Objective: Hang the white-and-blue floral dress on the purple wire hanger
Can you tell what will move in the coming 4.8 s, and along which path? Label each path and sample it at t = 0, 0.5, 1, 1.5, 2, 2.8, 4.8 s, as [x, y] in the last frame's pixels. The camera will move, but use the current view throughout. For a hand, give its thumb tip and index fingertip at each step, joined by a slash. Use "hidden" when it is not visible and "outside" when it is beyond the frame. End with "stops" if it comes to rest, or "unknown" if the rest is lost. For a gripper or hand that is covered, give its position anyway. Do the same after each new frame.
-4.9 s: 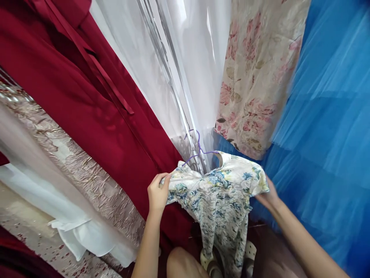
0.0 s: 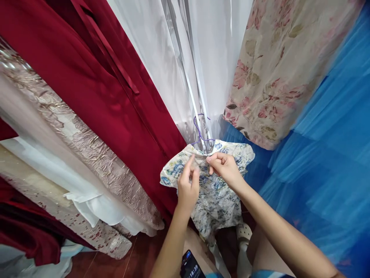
white-and-blue floral dress: [211, 193] [206, 178] [218, 182] [225, 215] [257, 198] [213, 183] hidden
purple wire hanger: [205, 144] [205, 144] [205, 144] [205, 144] [205, 144] [197, 147] hidden
left hand: [199, 172]/[199, 161] [175, 146]/[178, 148] [177, 170]/[179, 171] [227, 183]/[230, 187] [228, 213]/[231, 209] [165, 170]/[170, 169] unknown
right hand: [206, 158]/[209, 165] [207, 171]/[212, 178] [211, 193]/[216, 199] [221, 204]/[219, 205] [254, 157]/[258, 159] [222, 146]/[220, 147] unknown

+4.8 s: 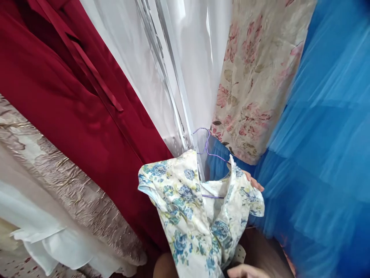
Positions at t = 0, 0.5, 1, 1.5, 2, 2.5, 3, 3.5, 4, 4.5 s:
white-and-blue floral dress: hidden hidden [207, 212] [201, 208] [207, 209] [210, 198] [205, 201] [207, 210] [210, 195] [212, 191]

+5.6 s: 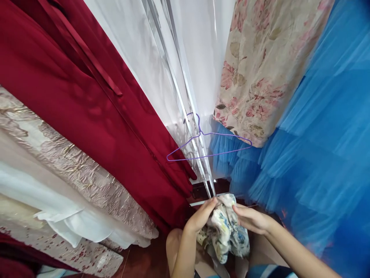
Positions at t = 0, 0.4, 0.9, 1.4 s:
white-and-blue floral dress: [224, 228] [224, 218] [195, 193] [212, 183]
purple wire hanger: [205, 144] [205, 144] [205, 144] [226, 135]
left hand: [218, 200]/[224, 206] [189, 218]/[189, 219] [165, 159]/[170, 157] [187, 160]/[188, 160]
right hand: [232, 206]/[215, 207] [243, 201]/[232, 196] [221, 195]/[217, 188] [244, 156]/[240, 149]

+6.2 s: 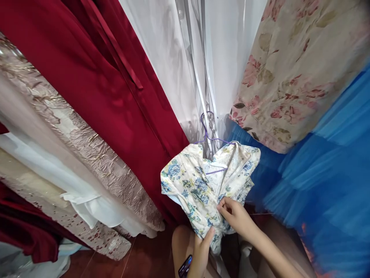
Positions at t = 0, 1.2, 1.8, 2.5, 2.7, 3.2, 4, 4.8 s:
white-and-blue floral dress: [208, 189] [215, 189] [216, 186] [231, 181] [231, 191] [235, 229] [228, 200] [223, 186]
left hand: [210, 227]/[206, 211] [223, 221]/[228, 219] [208, 154]/[210, 154] [180, 174]/[181, 173] [190, 179]/[191, 181] [233, 191]/[236, 191] [191, 197]/[189, 200] [179, 150]/[179, 149]
right hand: [218, 207]/[222, 212] [209, 153]/[212, 160] [217, 164]/[222, 170] [229, 192]/[235, 199] [236, 203]/[242, 210] [230, 209]/[229, 213] [231, 149]/[229, 149] [244, 153]/[235, 148]

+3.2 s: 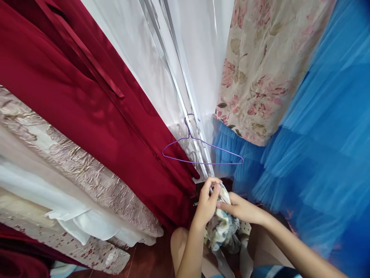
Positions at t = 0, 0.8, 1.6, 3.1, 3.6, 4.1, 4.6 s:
white-and-blue floral dress: [223, 222] [215, 196] [211, 183] hidden [203, 203] [206, 191] [208, 181]
left hand: [219, 187]/[222, 187] [181, 199]/[180, 202] [167, 154]/[168, 153] unknown
right hand: [217, 204]/[217, 208] [214, 148]/[213, 148] [226, 150]/[219, 146] unknown

